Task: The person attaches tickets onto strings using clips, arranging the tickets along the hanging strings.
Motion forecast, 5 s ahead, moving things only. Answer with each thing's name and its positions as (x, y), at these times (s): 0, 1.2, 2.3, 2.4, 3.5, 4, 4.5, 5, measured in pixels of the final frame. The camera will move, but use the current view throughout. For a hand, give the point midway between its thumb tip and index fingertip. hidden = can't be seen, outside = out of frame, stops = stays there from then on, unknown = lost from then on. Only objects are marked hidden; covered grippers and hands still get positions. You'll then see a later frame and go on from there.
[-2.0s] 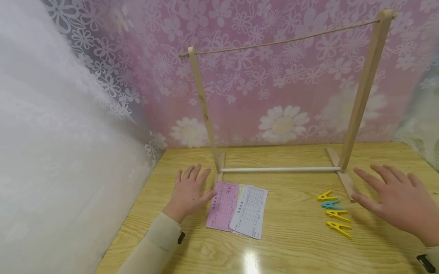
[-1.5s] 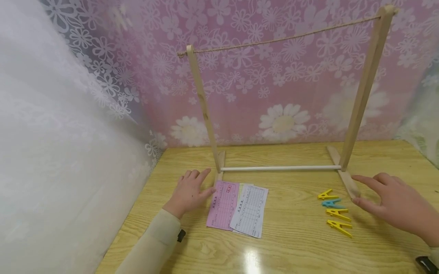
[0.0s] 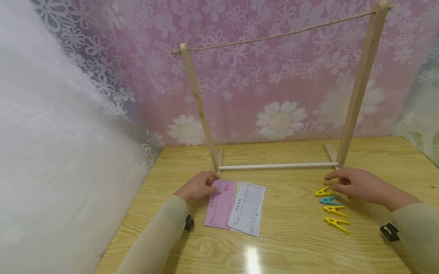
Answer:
pink paper ticket: (220, 204) (221, 203) (218, 201) (218, 201) (212, 199) (218, 192) (225, 181) (232, 169)
yellow clothespin: (324, 192) (323, 193) (323, 192) (322, 192) (324, 192) (326, 186) (327, 179) (328, 169)
left hand: (224, 184) (229, 184) (219, 186) (218, 187) (215, 185) (220, 175) (227, 167) (230, 162)
right hand: (330, 184) (325, 190) (326, 190) (326, 190) (328, 190) (331, 185) (330, 177) (333, 166)

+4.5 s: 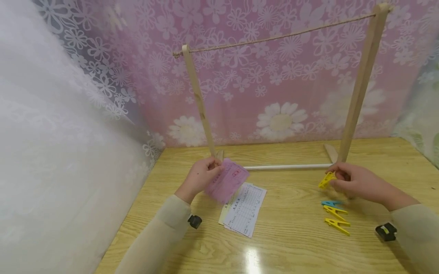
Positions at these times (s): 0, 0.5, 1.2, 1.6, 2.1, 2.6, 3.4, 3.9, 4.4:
pink paper ticket: (226, 181) (234, 170) (247, 160) (253, 153) (259, 148) (264, 137) (288, 116) (308, 100) (325, 83)
yellow clothespin: (327, 180) (329, 170) (337, 161) (343, 152) (347, 138) (352, 110) (373, 48) (368, 13) (361, 4)
left hand: (228, 168) (231, 163) (239, 155) (244, 148) (251, 143) (255, 133) (278, 111) (296, 95) (311, 76)
right hand: (331, 178) (333, 167) (342, 158) (346, 150) (352, 135) (358, 105) (383, 34) (384, 1) outside

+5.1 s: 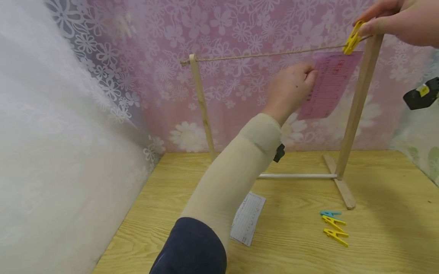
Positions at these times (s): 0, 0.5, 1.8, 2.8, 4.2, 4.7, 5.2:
left hand: (321, 74) (328, 75) (310, 93) (291, 112) (264, 161) (257, 177) (253, 184)
right hand: (364, 31) (362, 32) (380, 29) (379, 69) (367, 154) (355, 181) (344, 198)

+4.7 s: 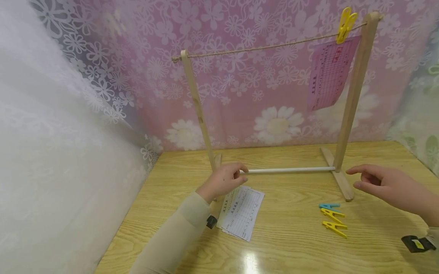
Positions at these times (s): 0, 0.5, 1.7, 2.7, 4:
left hand: (253, 175) (249, 182) (247, 190) stops
right hand: (354, 179) (342, 196) (338, 206) stops

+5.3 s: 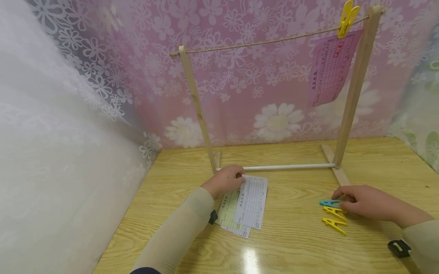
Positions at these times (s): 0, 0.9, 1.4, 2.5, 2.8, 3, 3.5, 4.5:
white paper ticket: (251, 202) (252, 195) (254, 191) (257, 181) (258, 176) (258, 173) (259, 168) (266, 149)
blue clothespin: (330, 202) (330, 202) (330, 201) (330, 180) (334, 172) (334, 168) (330, 153) (320, 121)
left hand: (250, 179) (250, 173) (250, 169) (251, 162) (252, 160) (252, 159) (252, 152) (259, 132)
right hand: (338, 203) (334, 202) (337, 202) (336, 176) (341, 169) (341, 164) (338, 149) (329, 114)

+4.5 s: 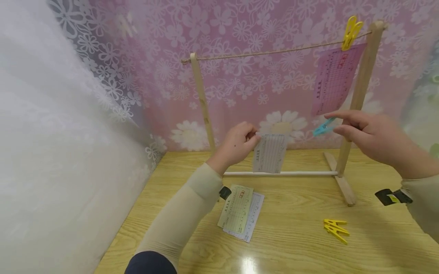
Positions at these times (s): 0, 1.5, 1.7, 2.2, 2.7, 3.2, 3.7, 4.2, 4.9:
white paper ticket: (270, 154) (281, 110) (285, 102) (293, 93) (292, 90) (291, 89) (291, 88) (294, 91) (294, 91)
blue clothespin: (324, 128) (314, 39) (311, 34) (306, 43) (301, 50) stops
left hand: (264, 137) (271, 93) (274, 84) (282, 74) (285, 68) (284, 68) (284, 69) (282, 71) (269, 90)
right hand: (332, 122) (325, 26) (320, 21) (311, 30) (306, 39) (303, 40) (303, 39) (307, 38) (317, 65)

